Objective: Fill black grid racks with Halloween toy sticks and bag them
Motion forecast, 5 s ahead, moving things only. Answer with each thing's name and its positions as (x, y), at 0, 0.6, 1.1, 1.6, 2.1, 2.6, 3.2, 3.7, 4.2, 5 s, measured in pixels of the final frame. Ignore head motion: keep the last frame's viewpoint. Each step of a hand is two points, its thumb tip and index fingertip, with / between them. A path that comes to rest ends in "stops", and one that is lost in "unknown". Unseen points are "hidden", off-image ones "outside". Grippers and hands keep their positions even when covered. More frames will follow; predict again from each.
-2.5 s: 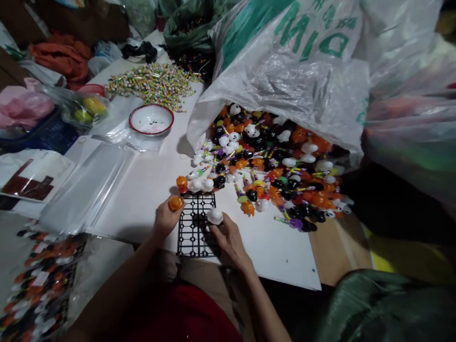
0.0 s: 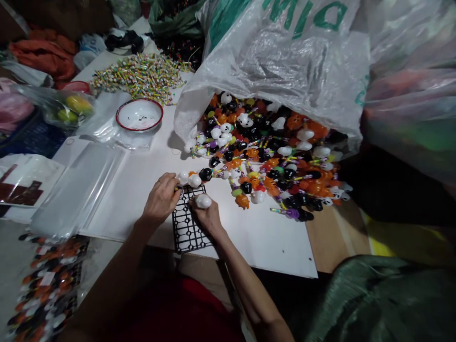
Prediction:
black grid rack: (191, 219) (192, 221) (191, 219) (190, 218) (189, 217) (180, 217) stops
white skull toy stick: (202, 201) (180, 172) stops
orange pumpkin toy stick: hidden hidden (214, 190) (208, 192) (203, 193) (182, 191) hidden hidden hidden (192, 170)
left hand: (180, 188)/(182, 184) (186, 188)/(182, 183) (189, 186)/(195, 174) (189, 187)/(191, 183) (186, 184)/(186, 182) (187, 189)/(188, 182) (188, 190)/(190, 183) (197, 186)/(198, 180) (189, 180)/(189, 179) (208, 195)/(212, 191)
right hand: (194, 198)/(195, 198) (209, 183)/(203, 183) (222, 185)/(220, 183) (206, 184)/(201, 180) (196, 194)/(196, 193) (186, 197)/(182, 196) (223, 169)/(220, 168) (196, 191)/(193, 186) (212, 163)/(208, 159) (221, 189)/(227, 183)

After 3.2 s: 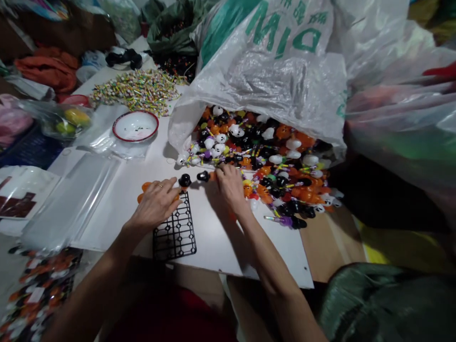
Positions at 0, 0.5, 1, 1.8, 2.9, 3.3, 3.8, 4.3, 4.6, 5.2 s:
black grid rack: (173, 226) (172, 227) (174, 226) (172, 227) (170, 222) (167, 225) (181, 214) (182, 209) stops
white and purple toy stick: hidden hidden hidden (216, 193) (194, 194) (178, 194) (186, 187) (195, 179) stops
white skull toy stick: hidden hidden hidden hidden hidden hidden (219, 179) (199, 215) (182, 200) hidden
left hand: (180, 200)/(183, 192) (189, 195)/(190, 189) (181, 189)/(182, 188) (202, 204)/(205, 199) (175, 187)/(178, 184) (177, 189)/(178, 183) (204, 186)/(201, 172) (168, 211)/(168, 205) (169, 213)/(163, 201) (170, 186)/(164, 164)
right hand: (215, 177)/(212, 176) (189, 200)/(186, 195) (204, 171)/(201, 168) (214, 198)/(220, 191) (182, 196)/(182, 198) (180, 199)/(177, 196) (224, 189)/(224, 180) (190, 218)/(193, 217) (168, 203)/(171, 202) (166, 206)/(164, 200)

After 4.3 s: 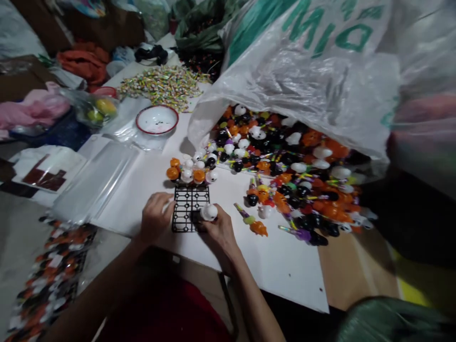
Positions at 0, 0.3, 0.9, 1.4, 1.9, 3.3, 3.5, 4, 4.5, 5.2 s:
white skull toy stick: (209, 213) (191, 196) hidden hidden hidden hidden hidden hidden hidden hidden
black-headed toy stick: hidden hidden hidden (209, 206) hidden (183, 189) (183, 188) (183, 188) hidden hidden
black-headed toy stick: hidden hidden hidden hidden hidden hidden hidden (240, 185) (190, 190) hidden
left hand: (179, 205)/(179, 199) (178, 207)/(174, 194) (184, 180)/(180, 158) (183, 183)/(186, 165) (187, 189)/(192, 176) (186, 187)/(189, 171) (189, 189)/(192, 173) (181, 188)/(188, 175) (191, 191)/(192, 179) (187, 184)/(189, 178)
right hand: (200, 215)/(203, 214) (180, 197)/(182, 197) (177, 200)/(175, 194) (211, 205)/(211, 203) (181, 194)/(178, 192) (186, 200)/(183, 197) (227, 182)/(221, 181) (236, 185)/(235, 183) (190, 194)/(186, 187) (231, 176)/(228, 174)

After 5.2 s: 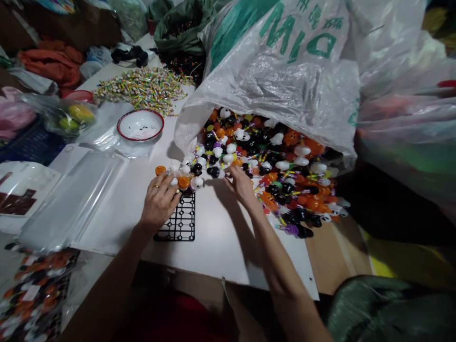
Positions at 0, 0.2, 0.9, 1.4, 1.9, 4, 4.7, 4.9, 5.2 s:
black grid rack: (176, 213) (177, 213) (175, 213) (182, 218) (185, 215) (170, 203) (171, 204) (175, 199) (174, 201)
black-headed toy stick: (214, 172) (199, 202) (192, 195) (192, 193) (202, 203) hidden hidden hidden hidden
orange pumpkin toy stick: hidden hidden hidden hidden hidden (226, 171) (226, 171) (226, 178) (227, 188)
left hand: (179, 193)/(180, 187) (179, 193)/(181, 187) (177, 189)/(182, 183) (196, 197)/(201, 181) (203, 200)/(208, 181) (186, 185)/(190, 182) (187, 220)/(192, 213) (190, 213)/(193, 207) (213, 218)/(221, 213)
right hand: (223, 180)/(219, 178) (194, 205)/(195, 202) (186, 202)/(183, 198) (192, 204)/(188, 201) (210, 201)/(209, 198) unknown

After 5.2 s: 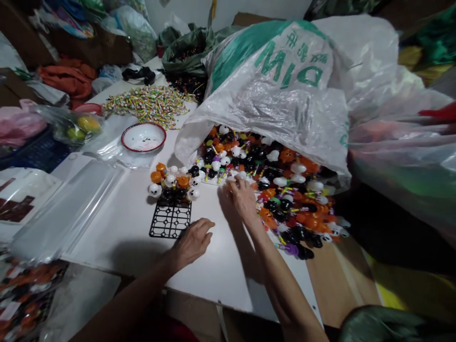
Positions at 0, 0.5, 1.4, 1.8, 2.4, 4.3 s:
black grid rack: (171, 211) (171, 211) (171, 211) (172, 211) (175, 217) (161, 228)
orange pumpkin toy stick: (225, 201) (227, 223) (147, 206) (147, 202) (150, 211) (139, 202)
white-headed toy stick: hidden (235, 196) (230, 196) (229, 213) (168, 212) (154, 202)
left hand: (209, 233)/(218, 227) (207, 220)/(218, 210) (159, 208)/(156, 208) (160, 208)/(158, 210) (158, 220)/(156, 224) (146, 229)/(141, 239)
right hand: (229, 191)/(227, 183) (224, 226)/(220, 213) (238, 211)/(239, 207) (200, 211)/(205, 202) (169, 220)/(167, 215) (205, 172)/(201, 170)

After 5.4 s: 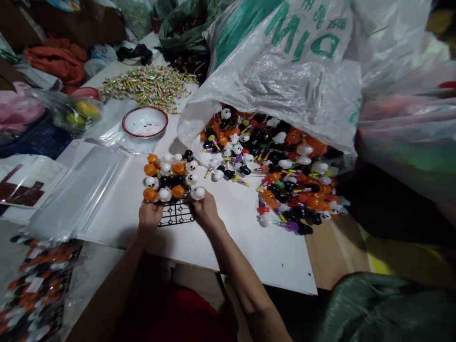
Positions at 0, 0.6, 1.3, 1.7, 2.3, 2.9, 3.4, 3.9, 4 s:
black grid rack: (175, 200) (172, 189) (176, 191) (174, 192) (175, 198) (172, 198) (165, 192) (175, 192) (175, 193)
white-headed toy stick: (197, 194) (190, 180) stops
white-headed toy stick: hidden (214, 163) (159, 209) (150, 200) stops
black-headed toy stick: hidden hidden (246, 173) (190, 201) (166, 201) stops
white skull toy stick: hidden hidden (222, 177) (222, 177) (222, 177) (193, 201) (176, 196) stops
left hand: (162, 203)/(159, 209) (159, 196)/(157, 197) (174, 211)/(170, 215) (161, 200)/(158, 204) (160, 207)/(155, 211) (160, 208)/(155, 214) (160, 206)/(156, 211) stops
right hand: (193, 199)/(192, 199) (207, 179)/(205, 177) (243, 184)/(245, 186) (175, 204)/(176, 203) (196, 192)/(190, 190) (185, 206)/(187, 209) (178, 203)/(176, 204) (222, 144)/(219, 140) (223, 154)/(220, 148)

